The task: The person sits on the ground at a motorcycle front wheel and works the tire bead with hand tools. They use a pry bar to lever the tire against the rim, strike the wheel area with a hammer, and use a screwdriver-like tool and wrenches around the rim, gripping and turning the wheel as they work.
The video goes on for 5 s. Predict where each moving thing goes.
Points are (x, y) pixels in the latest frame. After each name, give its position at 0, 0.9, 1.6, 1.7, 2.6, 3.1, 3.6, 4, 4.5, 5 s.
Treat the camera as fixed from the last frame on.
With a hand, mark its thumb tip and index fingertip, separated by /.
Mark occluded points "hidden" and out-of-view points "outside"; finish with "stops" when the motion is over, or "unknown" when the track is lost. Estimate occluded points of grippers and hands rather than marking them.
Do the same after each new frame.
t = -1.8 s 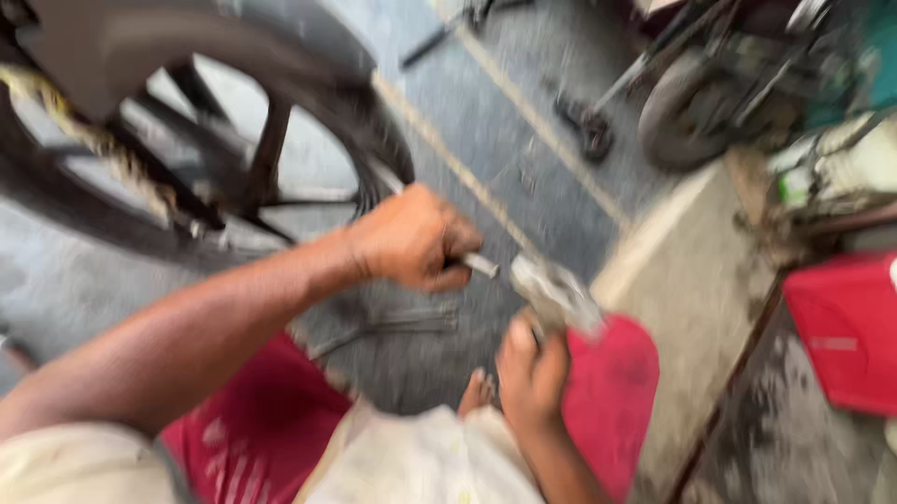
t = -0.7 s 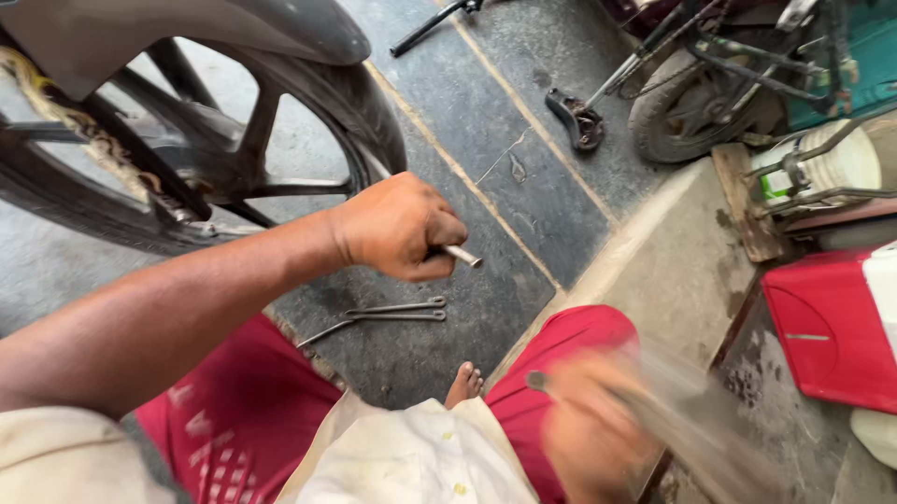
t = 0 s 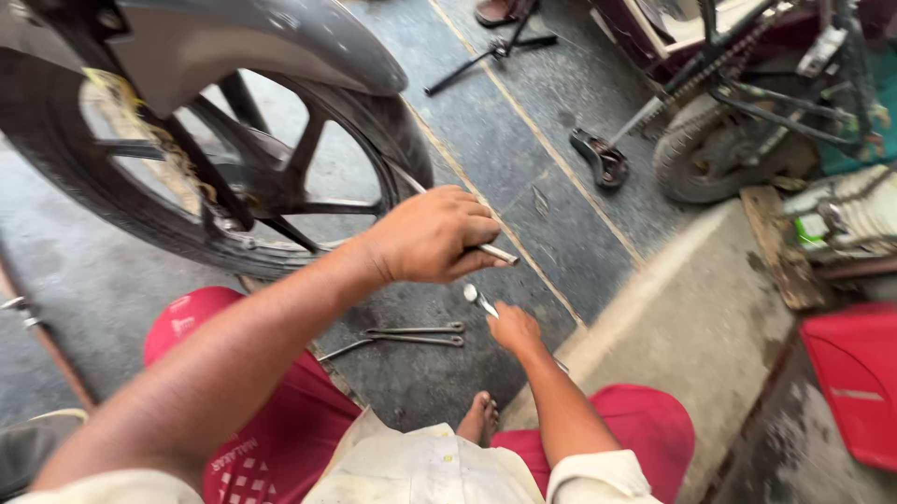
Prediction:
small steel hammer: (505, 321) (482, 314) stops
steel tire lever: (451, 220) (477, 197) (466, 146) (461, 143) (459, 214) (449, 269) (453, 246) (455, 212) (445, 253) (447, 268)
motorcycle front wheel: (238, 175) (250, 179) (312, 144) (312, 145) (284, 154) (288, 162) (282, 163) (318, 156) (285, 169) (264, 159)
left hand: (497, 269)/(467, 247) (360, 134)/(353, 122) (365, 137)/(340, 126) (366, 140)/(340, 129) (348, 136)/(330, 124) (346, 126)/(331, 103) (349, 125)/(338, 104) (354, 139)/(331, 132) (362, 166)/(345, 161) (349, 128)/(313, 118)
right hand: (480, 310)/(491, 307) (471, 209)/(493, 214) (485, 155)/(519, 140) (484, 151)/(517, 132) (477, 231)/(487, 228) (461, 298)/(472, 285) (459, 261)/(470, 245) (475, 215)/(493, 210) (455, 263)/(467, 267) (469, 298)/(469, 284)

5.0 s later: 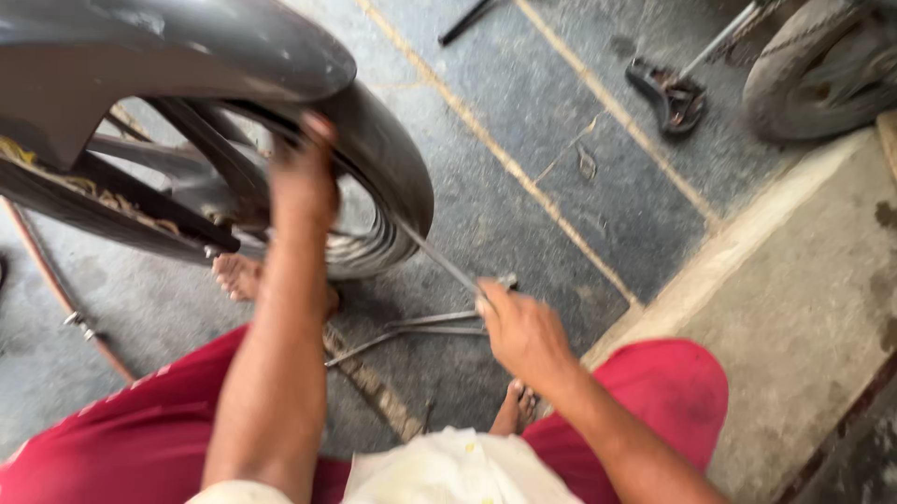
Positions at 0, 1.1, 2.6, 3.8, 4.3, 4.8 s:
steel tire lever: (460, 273) (454, 152) (479, 314) stops
left hand: (327, 125)/(294, 112) (380, 137)/(310, 102) (344, 103)/(288, 64) (329, 139)/(314, 97) (333, 127)/(313, 92) (361, 160)/(324, 134)
right hand: (486, 308)/(487, 290) (473, 152)/(486, 142) (362, 164)/(390, 71) (358, 178)/(392, 94) (378, 200)/(424, 115) (357, 188)/(401, 82)

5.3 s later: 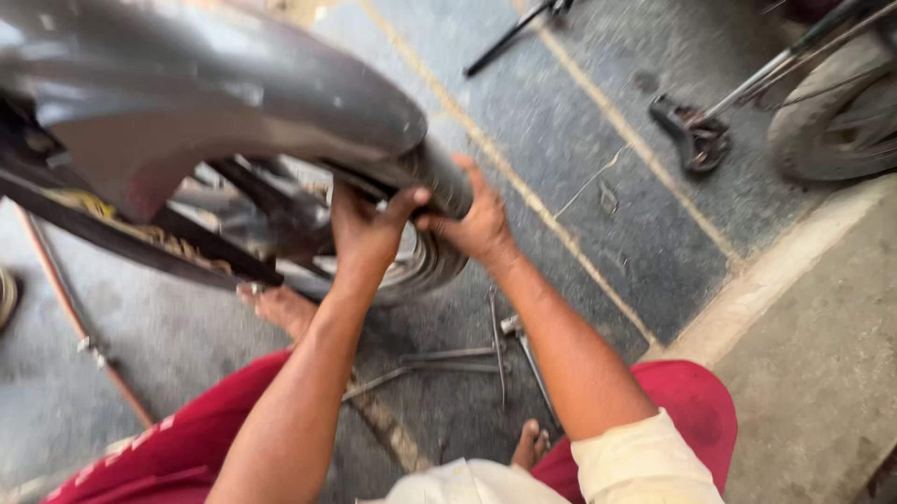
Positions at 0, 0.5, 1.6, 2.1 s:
motorcycle front wheel: (273, 217) (253, 222) (263, 218) (265, 219)
left hand: (422, 187)/(372, 154) (327, 151)/(259, 142) (380, 168)/(361, 136) (409, 198)/(382, 154)
right hand: (415, 222)/(450, 154) (391, 206)/(434, 125) (414, 238)/(453, 180) (419, 221)/(462, 158)

